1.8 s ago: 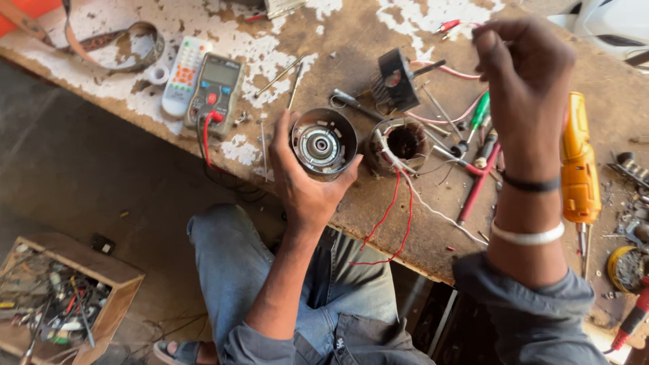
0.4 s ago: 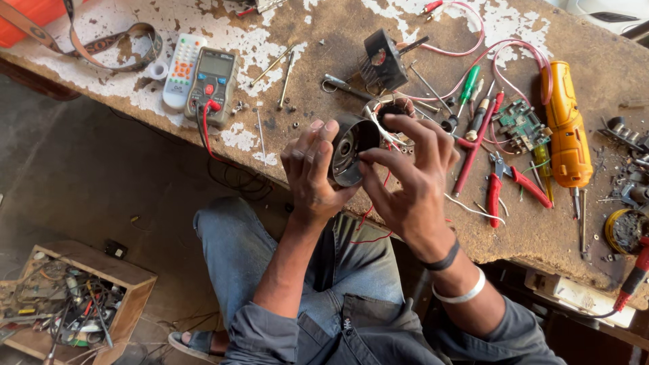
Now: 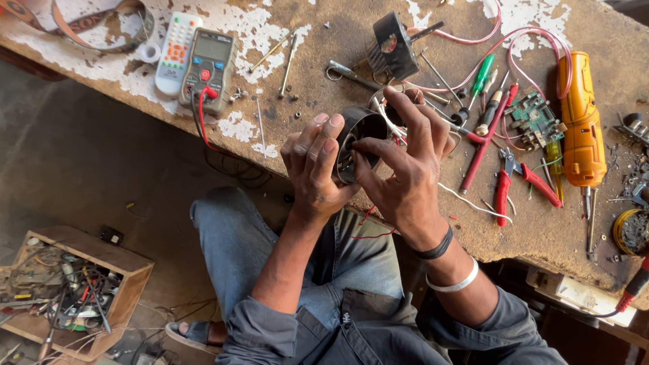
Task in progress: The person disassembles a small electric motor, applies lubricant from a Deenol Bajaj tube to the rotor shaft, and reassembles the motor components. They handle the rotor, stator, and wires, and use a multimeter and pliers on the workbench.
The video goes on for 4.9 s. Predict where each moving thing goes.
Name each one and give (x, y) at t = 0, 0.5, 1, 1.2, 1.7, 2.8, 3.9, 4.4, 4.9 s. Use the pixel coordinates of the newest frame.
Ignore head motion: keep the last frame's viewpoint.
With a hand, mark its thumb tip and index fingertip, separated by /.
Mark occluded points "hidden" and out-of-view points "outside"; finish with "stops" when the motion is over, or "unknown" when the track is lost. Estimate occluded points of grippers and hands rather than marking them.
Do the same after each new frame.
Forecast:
black round motor end cover: (358, 142) (354, 138) (353, 135) (351, 134) (338, 133) (319, 122) (346, 215) (329, 236) (311, 231)
left hand: (372, 159)/(332, 138) (369, 158)/(333, 141) (369, 159)/(330, 136) (369, 165)/(325, 136) (368, 142)/(292, 120) (357, 127)/(270, 105) (379, 237)/(280, 188) (375, 253)/(277, 253) (349, 231)/(261, 261)
right hand: (358, 162)/(357, 148) (353, 153)/(354, 141) (345, 140)/(355, 142) (348, 137)/(358, 144) (428, 119)/(430, 119) (415, 160)/(452, 101) (502, 260)/(500, 228) (370, 265)/(378, 249) (359, 255)/(366, 246)

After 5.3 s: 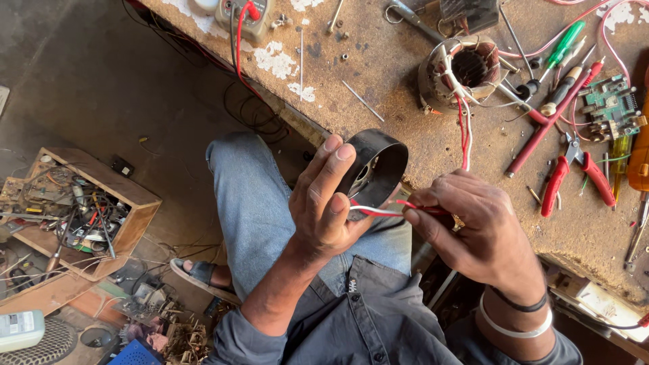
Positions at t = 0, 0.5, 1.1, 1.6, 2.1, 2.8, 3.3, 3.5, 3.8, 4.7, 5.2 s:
left hand: (399, 190)/(336, 196) (397, 184)/(338, 192) (392, 177)/(345, 184) (393, 180)/(356, 185) (390, 191)/(346, 176) (391, 180)/(347, 160) (391, 183)/(338, 163) (393, 187)/(340, 172) (387, 194)/(335, 171) (389, 188)/(335, 163) (388, 181)/(344, 159)
right hand: (409, 218)/(419, 207) (410, 194)/(420, 186) (397, 204)/(407, 192) (395, 196)/(407, 188) (369, 214)/(379, 176) (424, 235)/(425, 221) (422, 220)/(421, 212) (402, 211)/(396, 213) (395, 207)/(385, 204) (386, 187)/(400, 186) (380, 193)/(392, 193)

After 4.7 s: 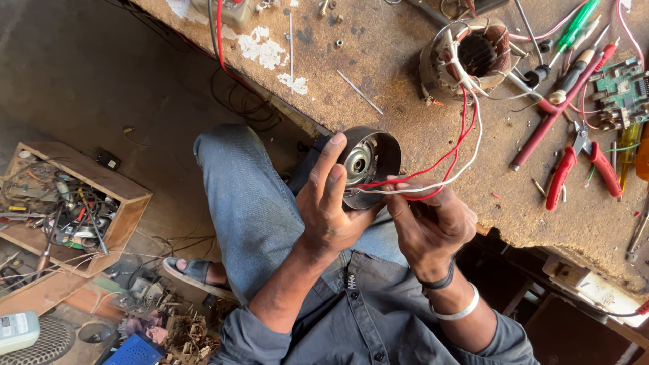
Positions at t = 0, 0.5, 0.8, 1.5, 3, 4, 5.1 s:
black round motor end cover: (367, 167) (371, 163) (372, 165) (381, 171) (369, 159) (369, 161) (356, 164)
left hand: (392, 186)/(337, 165) (391, 179)/(346, 160) (393, 184)/(343, 166) (386, 184)/(365, 185) (395, 174)/(345, 153) (396, 171)/(340, 147) (383, 176)/(327, 167)
right hand: (389, 186)/(404, 184) (383, 191)/(396, 192) (383, 204)/(392, 191) (393, 198)/(410, 169) (419, 192)/(442, 165) (459, 121)/outside (412, 203)/(410, 183)

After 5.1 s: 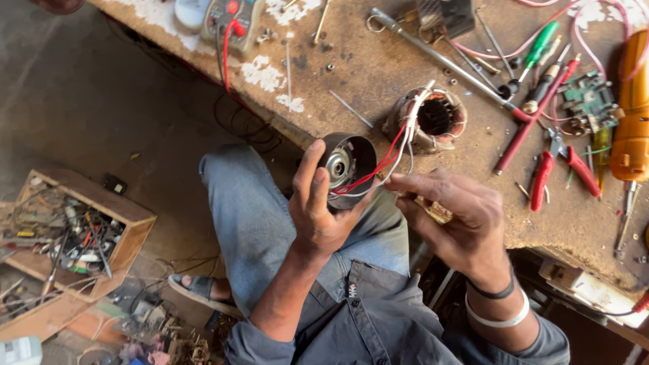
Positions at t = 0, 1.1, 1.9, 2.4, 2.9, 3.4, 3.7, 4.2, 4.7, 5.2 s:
black round motor end cover: (347, 169) (341, 165) (369, 169) (389, 154) (398, 153) (422, 128) (436, 123) stops
left hand: (374, 180)/(319, 170) (369, 175)/(310, 175) (381, 184)/(348, 169) (368, 207)/(357, 195) (360, 196)/(359, 190) (351, 210)/(356, 212) (399, 246)/(393, 234) (416, 213)/(403, 193) (407, 196)/(408, 196) (302, 181)/(295, 174)
right hand: (400, 202)/(396, 183) (373, 198)/(370, 188) (365, 231)/(372, 142) (386, 217)/(388, 131) (391, 207)/(406, 135) (409, 182)/(447, 118) (409, 164)/(473, 115) (435, 183)/(448, 169) (450, 171)/(458, 162) (463, 160)/(468, 147)

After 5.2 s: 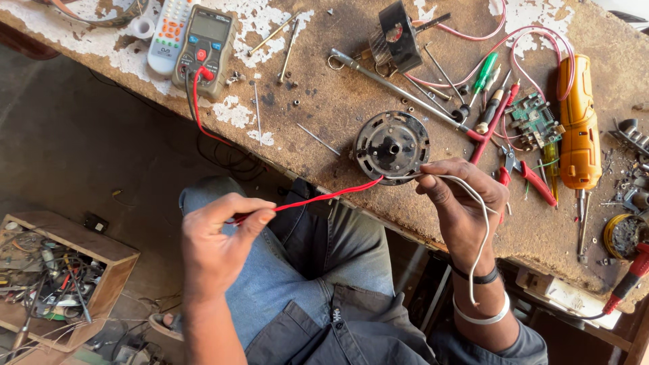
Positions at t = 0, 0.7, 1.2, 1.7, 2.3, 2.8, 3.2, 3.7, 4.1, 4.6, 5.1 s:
black round motor end cover: (392, 147) (392, 147) (392, 147) (403, 140) (393, 142) (395, 141) (406, 140) (399, 137) (397, 140) (409, 137) (395, 137)
left hand: (273, 211)/(266, 204) (240, 190)/(246, 182) (376, 195)/(336, 139) (354, 180)/(332, 134) (359, 157)/(350, 103) (407, 219)/(397, 123) (413, 183)/(392, 108) (403, 171)/(378, 107) (382, 175)/(378, 100) (384, 156)/(371, 144) (384, 173)/(378, 155)
right hand: (422, 181)/(426, 169) (413, 215)/(417, 200) (380, 190)/(413, 115) (377, 185)/(420, 110) (389, 189)/(404, 114) (429, 149)/(420, 117) (428, 181)/(432, 117) (428, 157)/(427, 117) (426, 167)/(431, 120) (392, 189)/(434, 119) (378, 187)/(422, 110)

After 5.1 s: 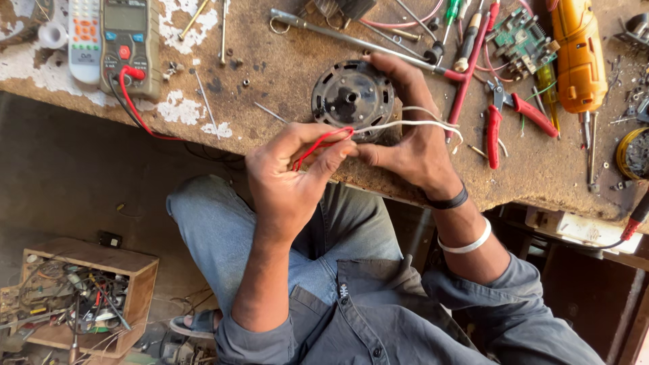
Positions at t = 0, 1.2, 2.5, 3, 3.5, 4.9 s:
left hand: (347, 143)/(337, 125) (339, 152)/(322, 116) (361, 158)/(312, 61) (365, 153)/(311, 60) (353, 145)/(304, 79) (361, 140)/(307, 70)
right hand: (349, 158)/(381, 59) (360, 157)/(386, 64) (380, 145)/(364, 60) (371, 156)/(369, 77) (365, 158)/(379, 81) (380, 135)/(367, 61)

